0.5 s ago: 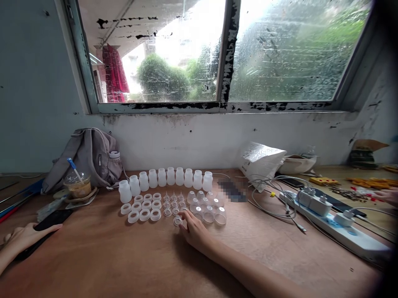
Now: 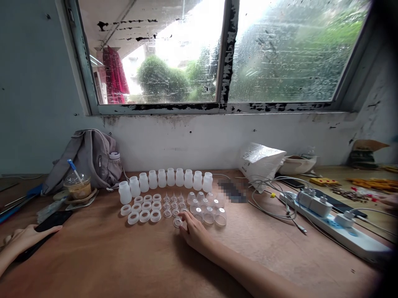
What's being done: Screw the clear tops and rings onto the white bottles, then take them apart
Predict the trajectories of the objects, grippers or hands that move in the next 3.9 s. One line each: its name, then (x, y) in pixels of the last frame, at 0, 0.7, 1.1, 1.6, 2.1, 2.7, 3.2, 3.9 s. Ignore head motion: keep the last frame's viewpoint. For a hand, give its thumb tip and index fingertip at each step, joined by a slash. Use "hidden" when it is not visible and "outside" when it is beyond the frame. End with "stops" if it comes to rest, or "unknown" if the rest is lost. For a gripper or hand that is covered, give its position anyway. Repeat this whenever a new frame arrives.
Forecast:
white screw ring: (155, 216) (155, 216) (161, 211) (172, 223) (173, 225) (174, 225) (178, 220) (179, 222)
left hand: (58, 219)/(40, 229) (137, 216)/(139, 211) (163, 215)/(161, 215) (175, 232)/(176, 219) (177, 235)/(175, 221) (174, 220)/(175, 223) (173, 214)/(176, 216) (174, 222)/(177, 220)

